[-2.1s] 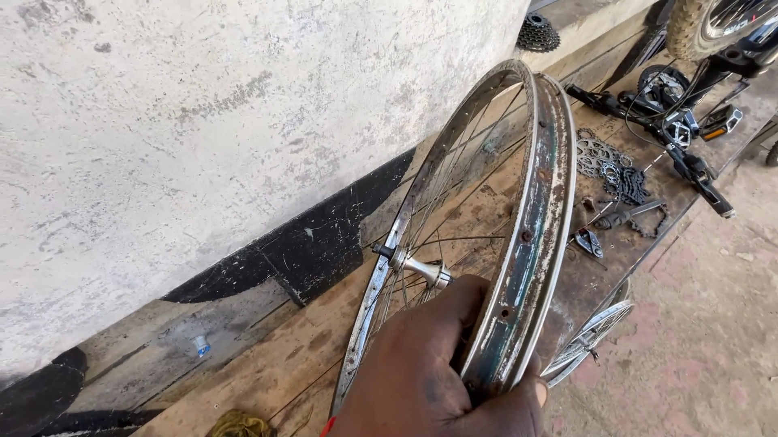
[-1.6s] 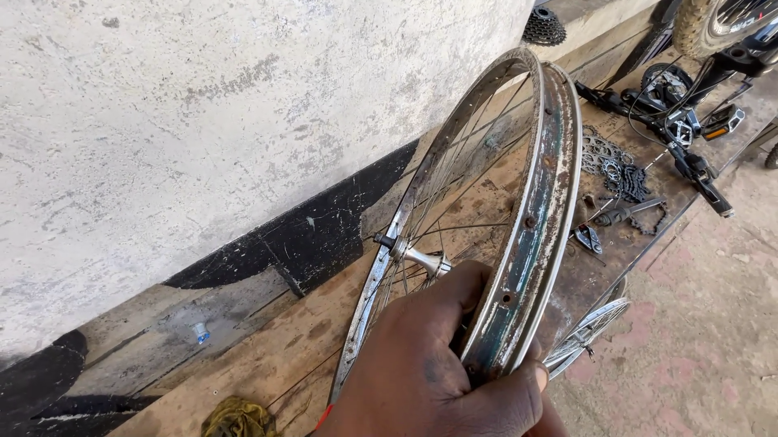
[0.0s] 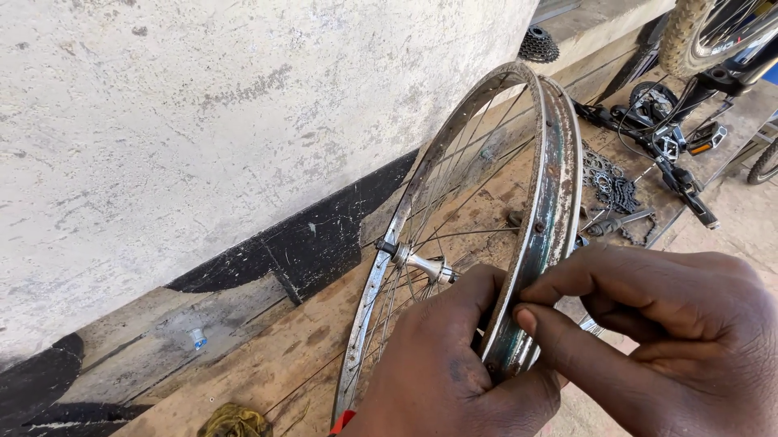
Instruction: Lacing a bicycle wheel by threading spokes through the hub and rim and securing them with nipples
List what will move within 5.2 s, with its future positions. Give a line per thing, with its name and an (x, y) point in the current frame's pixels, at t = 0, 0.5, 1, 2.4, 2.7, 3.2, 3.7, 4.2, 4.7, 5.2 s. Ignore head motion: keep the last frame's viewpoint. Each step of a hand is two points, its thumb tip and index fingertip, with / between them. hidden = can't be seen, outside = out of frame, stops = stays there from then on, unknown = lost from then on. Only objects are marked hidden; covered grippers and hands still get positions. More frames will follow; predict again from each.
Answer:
rusty spoked bicycle wheel: (459, 249) (458, 245) (463, 246) (456, 252) (453, 252) (459, 245) (432, 233) (391, 218) (366, 221) (347, 219)
left hand: (537, 371)/(531, 333) (490, 287)/(511, 322) (513, 291)/(526, 291) (501, 302)/(505, 301) (422, 291)/(483, 280) (439, 315)/(456, 256) (393, 292)/(408, 229) (336, 275)/(365, 212) (252, 262)/(273, 199) (219, 251)/(210, 222)

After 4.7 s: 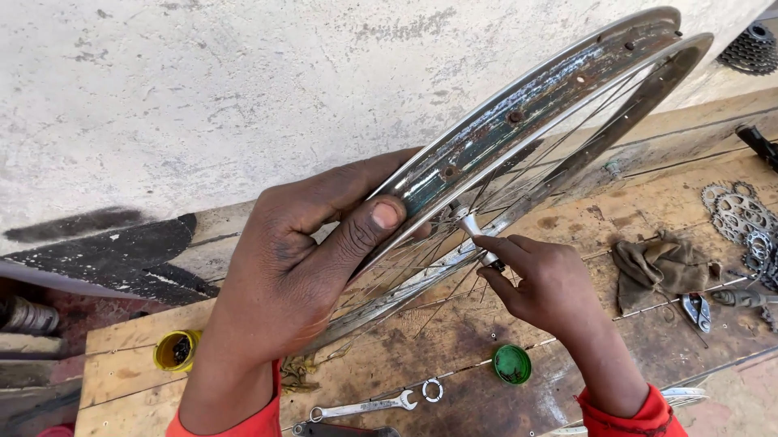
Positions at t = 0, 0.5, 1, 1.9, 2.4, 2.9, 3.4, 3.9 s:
rusty spoked bicycle wheel: (486, 200) (465, 192) (470, 192) (470, 191) (471, 194) (474, 189) (474, 196) (476, 226)
thin metal spoke: hidden hidden (405, 311) (454, 271) (432, 236) (462, 262) (446, 267) hidden
left hand: (393, 207)/(425, 148) (357, 184)/(352, 153) (354, 313)/(327, 289) (417, 287)/(465, 278) (407, 236)/(387, 228) (437, 255)/(481, 235) (469, 237)/(485, 185) (409, 260)/(388, 152)
right hand: (482, 269)/(476, 241) (465, 255)/(466, 240) (462, 256)/(466, 245) (451, 265)/(455, 258) (456, 266)/(456, 257) (459, 264)/(454, 260) (466, 257)/(451, 248) (470, 270)/(476, 278)

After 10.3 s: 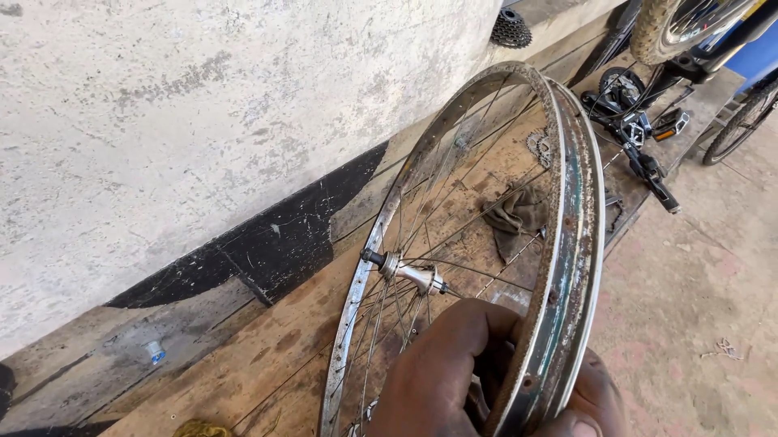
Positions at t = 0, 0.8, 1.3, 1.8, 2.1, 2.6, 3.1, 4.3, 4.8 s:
rusty spoked bicycle wheel: (462, 257) (461, 266) (453, 274) (452, 272) (449, 275) (435, 274) (433, 272) (425, 271) (422, 270)
left hand: (575, 412)/(551, 362) (595, 432)/(541, 369) (578, 411)/(542, 372) (573, 407)/(541, 376) (559, 408)/(537, 371) (496, 379)/(516, 362) (484, 387)/(509, 357) (493, 381)/(511, 363) (491, 373)/(500, 363)
right hand: (557, 385)/(512, 364) (626, 413)/(609, 396) unknown

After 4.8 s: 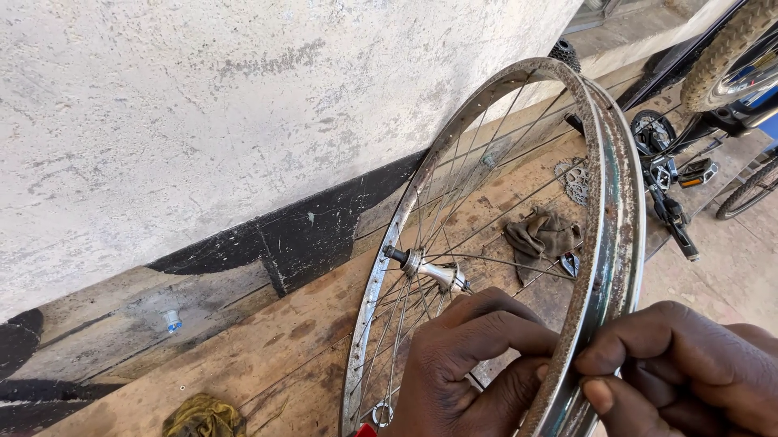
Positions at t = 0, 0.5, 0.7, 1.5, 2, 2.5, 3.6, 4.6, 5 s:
rusty spoked bicycle wheel: (486, 257) (489, 258) (488, 258) (482, 261) (484, 263) (489, 264) (485, 268) (487, 274) (491, 277)
left hand: (566, 354)/(564, 350) (559, 357)/(566, 350) (559, 360)/(562, 350) (553, 364)/(554, 353) (552, 364)/(563, 354) (556, 368)/(550, 360) (544, 358)/(538, 350) (539, 362)/(550, 356) (546, 382)/(555, 346)
right hand: (583, 367)/(589, 388) (597, 368)/(601, 378) (592, 373)/(595, 386) (565, 380)/(570, 396) (559, 386)/(573, 402) (555, 392)/(580, 390) (542, 373)/(547, 372) (562, 375)/(567, 368) (580, 364)/(577, 353)

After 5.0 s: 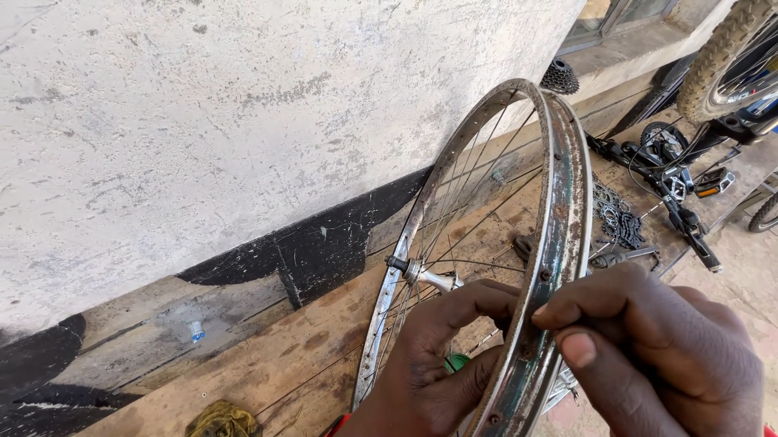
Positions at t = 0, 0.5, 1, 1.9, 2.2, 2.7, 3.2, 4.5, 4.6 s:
rusty spoked bicycle wheel: (472, 265) (465, 257) (469, 258) (465, 256) (467, 257) (471, 257) (477, 259) (444, 260) (433, 255)
left hand: (515, 348)/(531, 325) (462, 328)/(509, 275) (461, 331)/(510, 273) (442, 335)/(502, 272) (447, 330)/(508, 271) (453, 332)/(515, 271) (463, 332)/(518, 274) (395, 353)/(439, 308) (401, 360)/(424, 329)
right hand: (552, 338)/(553, 332) (517, 348)/(509, 326) (505, 346)/(523, 341) (493, 341)/(506, 338) (488, 340)/(507, 344) (506, 339)/(531, 344) (492, 341)/(532, 359) (445, 295)/(443, 319) (443, 294)/(422, 310)

